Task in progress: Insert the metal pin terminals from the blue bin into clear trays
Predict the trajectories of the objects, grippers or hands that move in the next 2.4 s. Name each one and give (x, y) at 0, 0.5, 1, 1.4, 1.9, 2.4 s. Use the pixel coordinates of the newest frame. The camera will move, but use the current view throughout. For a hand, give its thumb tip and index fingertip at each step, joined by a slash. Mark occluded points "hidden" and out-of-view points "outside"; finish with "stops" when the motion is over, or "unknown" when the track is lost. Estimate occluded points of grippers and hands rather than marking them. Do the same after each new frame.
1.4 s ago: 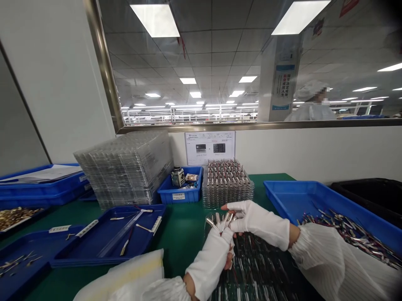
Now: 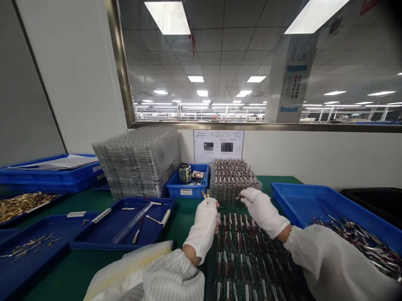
bunch of metal pin terminals: (207, 197) (206, 197) (221, 201) (232, 212) hidden hidden
metal pin terminal: hidden hidden (224, 201) (237, 208) (253, 193) (248, 223)
left hand: (215, 203)/(217, 206) (214, 202)/(216, 205) (220, 203)/(225, 214) (233, 213)/(236, 221) (219, 209)/(221, 212) (221, 219)/(222, 225)
right hand: (244, 200)/(240, 198) (231, 237)/(228, 238) (235, 214)/(229, 206) (238, 210)/(236, 210) (254, 195)/(251, 193) (246, 234)/(249, 238)

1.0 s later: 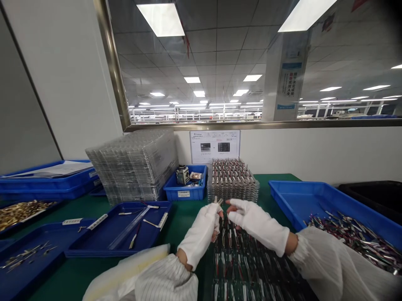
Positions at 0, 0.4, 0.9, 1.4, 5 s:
bunch of metal pin terminals: (217, 202) (228, 213) hidden hidden hidden
metal pin terminal: (220, 202) (233, 209) (249, 193) (245, 223) hidden
left hand: (216, 204)/(222, 215) (229, 214)/(232, 222) (216, 211)/(217, 213) (218, 221)/(220, 226) unknown
right hand: (230, 215)/(225, 207) (233, 211)/(232, 211) (250, 195)/(247, 193) (243, 235)/(246, 239) unknown

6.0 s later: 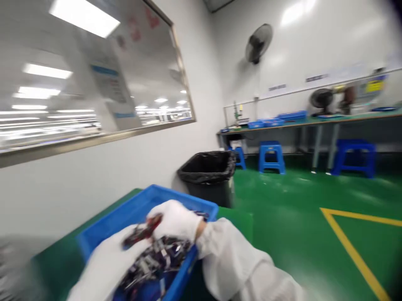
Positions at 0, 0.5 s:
bundle of metal pin terminals with red and black wires: (142, 232) (141, 261)
left hand: (148, 243)/(146, 231) (122, 288)/(134, 253)
right hand: (151, 238)/(147, 230) (163, 276)/(152, 224)

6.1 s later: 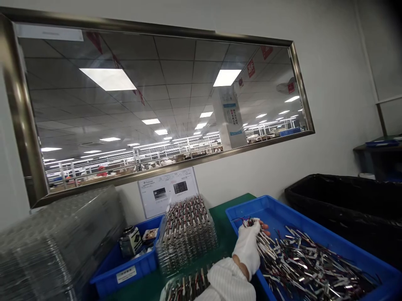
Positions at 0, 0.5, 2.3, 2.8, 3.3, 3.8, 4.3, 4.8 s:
bundle of metal pin terminals with red and black wires: (252, 225) (253, 217) (296, 230) (283, 232) (279, 230) (274, 228) (296, 228) (285, 230)
left hand: (259, 220)/(259, 221) (248, 205)/(248, 203) (302, 247)/(299, 226) (291, 233)/(287, 230) (279, 230)/(279, 237) (265, 221)/(263, 215) (277, 233)/(274, 221) (271, 217)/(276, 220)

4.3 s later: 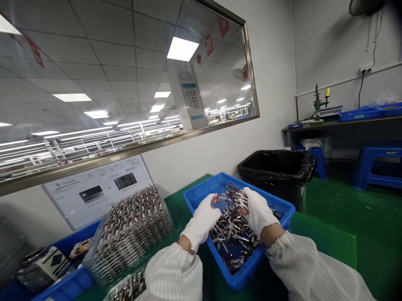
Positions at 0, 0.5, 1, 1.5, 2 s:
bundle of metal pin terminals with red and black wires: (237, 199) (229, 202) (236, 198) (230, 215) (225, 202)
left hand: (223, 207)/(221, 197) (216, 195)/(222, 196) (206, 191)/(204, 191) (242, 224)/(249, 215) (228, 190)/(231, 188)
right hand: (245, 187)/(243, 195) (237, 190)/(236, 196) (242, 187)/(242, 194) (228, 197)/(225, 197) (238, 193)/(229, 189)

